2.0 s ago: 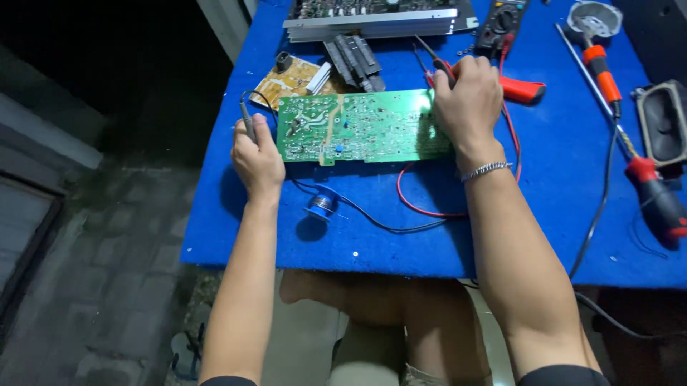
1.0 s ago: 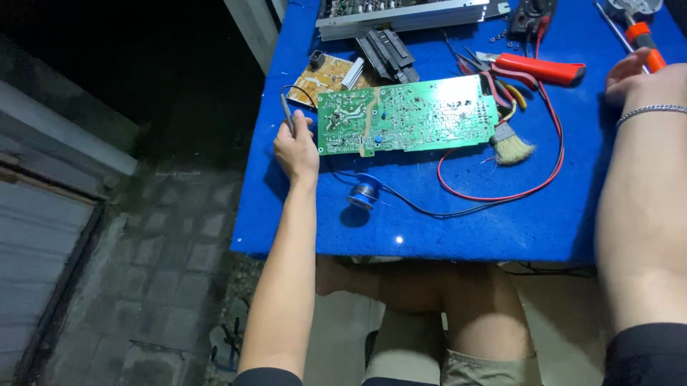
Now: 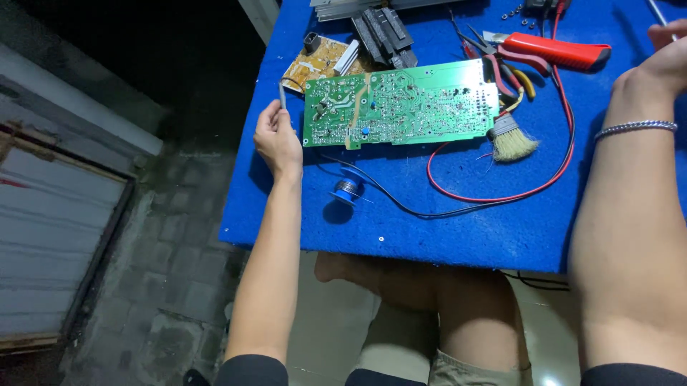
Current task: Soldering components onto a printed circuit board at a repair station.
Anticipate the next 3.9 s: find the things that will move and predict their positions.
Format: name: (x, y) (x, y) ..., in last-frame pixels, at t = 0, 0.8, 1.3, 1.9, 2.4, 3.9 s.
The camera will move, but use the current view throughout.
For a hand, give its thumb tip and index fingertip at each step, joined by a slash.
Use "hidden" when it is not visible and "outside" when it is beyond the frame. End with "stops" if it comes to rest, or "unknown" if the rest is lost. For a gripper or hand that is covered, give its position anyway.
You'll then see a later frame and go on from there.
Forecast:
grey multimeter probe with black lead: (283, 101) (280, 128) stops
orange soldering iron: (668, 34) outside (535, 32) (407, 84) (402, 101) (421, 89)
blue solder wire spool: (347, 190) (347, 190) (346, 151) (348, 102) (348, 100) (310, 128)
left hand: (283, 113)/(278, 102) (357, 201)/(350, 163) (370, 163)/(331, 130) (371, 108)/(364, 98) (367, 100)/(362, 93) (329, 127)/(305, 129)
right hand: outside/(657, 26) outside (508, 22)/outside (395, 96)/(386, 73) (387, 99)/(372, 89) (418, 78)/(406, 78)

